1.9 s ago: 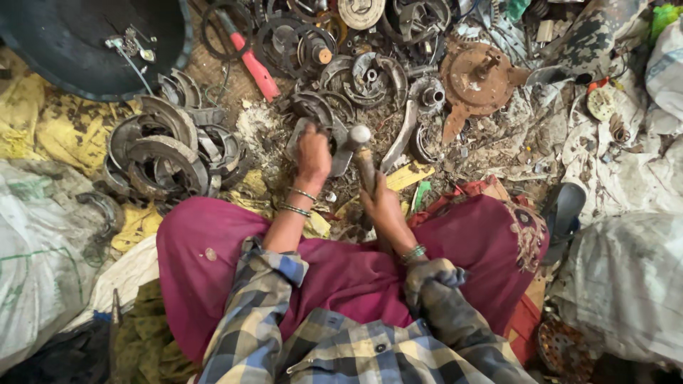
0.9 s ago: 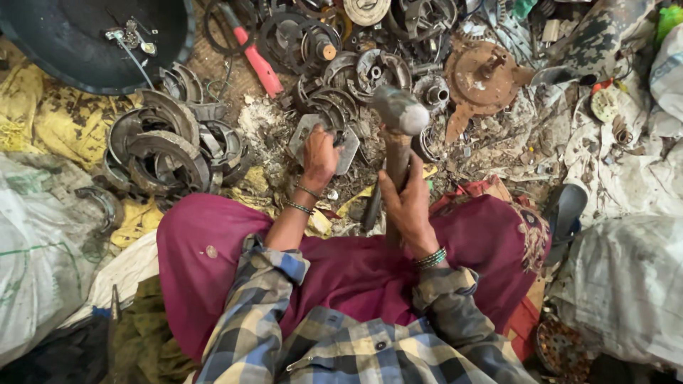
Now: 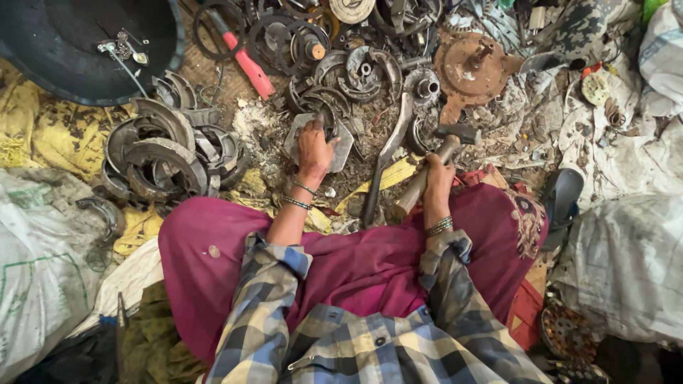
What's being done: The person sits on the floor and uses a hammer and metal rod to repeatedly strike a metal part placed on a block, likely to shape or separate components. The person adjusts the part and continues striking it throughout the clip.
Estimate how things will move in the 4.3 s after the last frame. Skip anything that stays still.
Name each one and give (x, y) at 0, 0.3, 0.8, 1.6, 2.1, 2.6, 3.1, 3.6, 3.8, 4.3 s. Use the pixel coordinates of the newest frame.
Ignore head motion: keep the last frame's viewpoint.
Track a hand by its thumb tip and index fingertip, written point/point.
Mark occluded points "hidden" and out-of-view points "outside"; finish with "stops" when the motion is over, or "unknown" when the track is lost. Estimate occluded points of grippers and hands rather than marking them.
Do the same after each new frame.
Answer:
long curved metal blade: (392, 144) (392, 144) (389, 138) (392, 141) (391, 101) (395, 96) (384, 94) (381, 97) (498, 132) (475, 76)
dark curved metal brake shoe: (324, 121) (324, 115) (310, 119) (312, 121) (318, 135) (318, 135) (321, 141) (324, 136) stops
left hand: (339, 138)/(321, 112) (328, 130)/(318, 118) (294, 115)/(303, 123) (308, 137)/(298, 120) (312, 149)/(305, 136) (313, 149)/(308, 134) (312, 143)/(312, 138) (312, 136)/(310, 140) stops
right hand: (429, 153)/(431, 156) (429, 155)/(437, 156) (368, 173)/(386, 165) (375, 168)/(372, 170) (364, 172)/(376, 159) (367, 175)/(376, 166) (367, 171)/(377, 162) (373, 170)/(385, 154) (382, 159)/(391, 150) (386, 154)/(397, 146)

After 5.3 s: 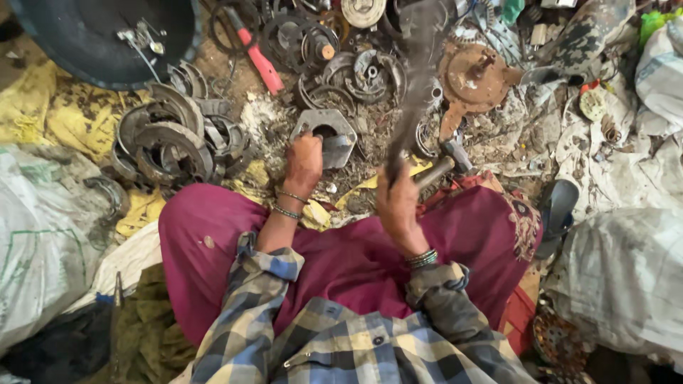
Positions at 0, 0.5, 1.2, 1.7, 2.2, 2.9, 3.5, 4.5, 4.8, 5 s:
long curved metal blade: (414, 96) (388, 102) (503, 126) (495, 102) (476, 88) (366, 114) (351, 117) (351, 120) (407, 94) (367, 115)
right hand: (383, 177)/(392, 172) (377, 175)/(388, 163) (395, 165)/(404, 161) (395, 162)/(405, 156) (394, 162)/(404, 156) (369, 166)/(378, 162) (365, 172)/(372, 167) (365, 168)/(374, 163) (379, 166)/(388, 162) (367, 167)/(377, 160)

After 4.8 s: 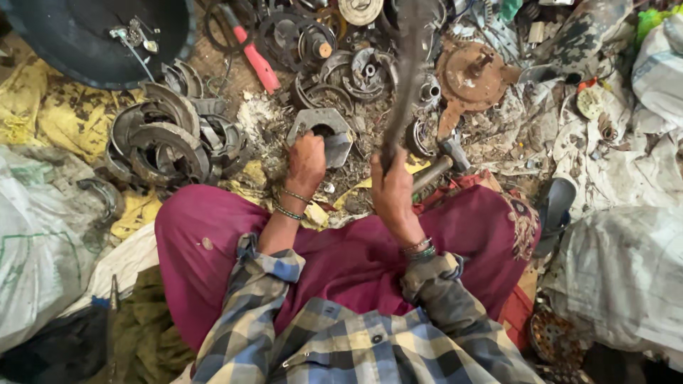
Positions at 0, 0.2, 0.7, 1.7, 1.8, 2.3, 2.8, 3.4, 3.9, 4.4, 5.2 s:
long curved metal blade: (406, 94) (366, 115) (377, 103) (393, 89) (338, 111) (364, 117) (407, 125) (341, 128) (351, 124) (376, 128) (375, 110)
left hand: (320, 146)/(320, 149) (321, 146)/(321, 149) (313, 152)/(316, 150) (313, 150)/(314, 149) (311, 146)/(311, 148) (313, 145)/(315, 144) (312, 138)/(312, 139) stops
right hand: (378, 166)/(387, 162) (366, 167)/(377, 160) (366, 165)/(373, 159) (366, 154)/(374, 153) (356, 163)/(366, 159) (364, 178)/(375, 173) (375, 178)/(385, 168) (364, 181)/(372, 171) (366, 174)/(375, 167) (371, 177)/(380, 169) (371, 181)/(381, 170)

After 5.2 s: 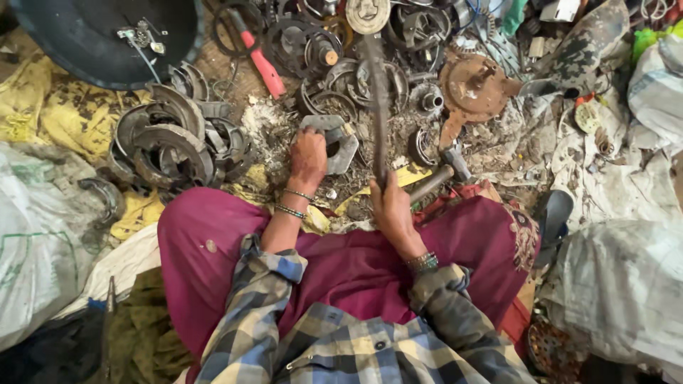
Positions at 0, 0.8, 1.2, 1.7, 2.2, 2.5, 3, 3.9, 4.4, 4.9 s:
long curved metal blade: (381, 117) (351, 141) (419, 140) (398, 127) (423, 125) (371, 128) (345, 138) (352, 139) (357, 134) (345, 149)
dark curved metal brake shoe: (332, 135) (331, 137) (332, 139) (332, 139) (333, 145) (330, 142) (332, 149) (337, 152) (325, 127) (285, 114)
left hand: (317, 143)/(320, 143) (318, 143)/(320, 141) (315, 143)/(316, 143) (316, 143)/(318, 142) (315, 148)/(318, 149) (314, 147)/(314, 150) (315, 152)/(316, 153) (323, 155)/(323, 155) (332, 137)/(320, 121) (298, 112)/(296, 109)
right hand: (375, 186)/(385, 176) (369, 184)/(377, 172) (379, 182)/(388, 177) (377, 183)/(386, 176) (382, 182)/(394, 178) (370, 192)/(381, 181) (361, 196)/(371, 183) (369, 192)/(376, 186) (363, 194)/(373, 187) (357, 200)/(366, 190)

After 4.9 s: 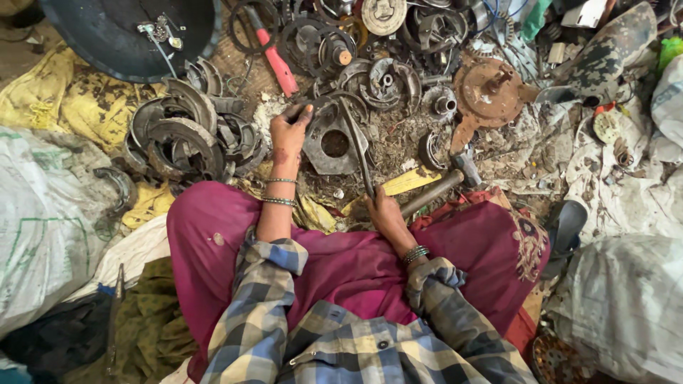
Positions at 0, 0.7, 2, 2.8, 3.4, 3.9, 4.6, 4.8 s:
long curved metal blade: (356, 147) (353, 147) (488, 151) (363, 123) (378, 105) (349, 116) (402, 86) (360, 114)
dark curved metal brake shoe: (298, 110) (296, 113) (317, 121) (316, 119) (316, 115) (316, 120) stops
left hand: (311, 108)/(309, 105) (294, 104)/(297, 129) (307, 108)/(301, 127) (305, 108)/(299, 128) (300, 104)/(297, 125) (301, 106)/(295, 127) stops
right hand: (366, 198)/(376, 189) (364, 201)/(373, 189) (382, 179)/(382, 182) (362, 183)/(370, 177) (371, 174)/(382, 164) (352, 184)/(362, 176) (369, 175)/(377, 170) (351, 178)/(360, 173)

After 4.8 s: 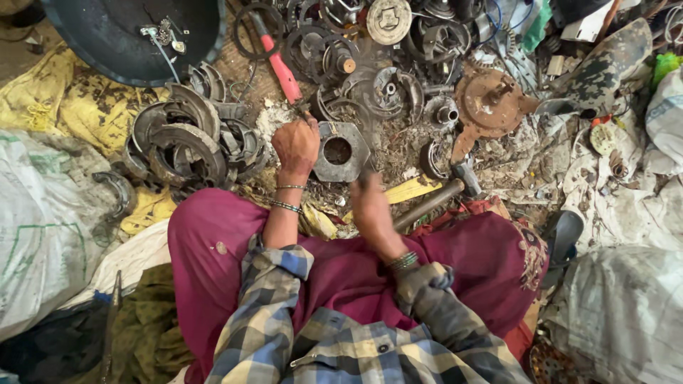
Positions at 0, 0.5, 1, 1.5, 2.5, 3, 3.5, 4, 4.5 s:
long curved metal blade: (366, 123) (405, 118) (454, 134) (424, 96) (348, 141) (450, 124) (469, 128) (430, 117) (414, 107)
right hand: (356, 185)/(365, 180) (361, 185)/(369, 179) (367, 182)/(375, 175) (367, 180)/(377, 173) (350, 201)/(362, 193) (373, 193)/(382, 183) (378, 192)/(385, 185) (372, 193)/(382, 186) (383, 190)/(391, 184)

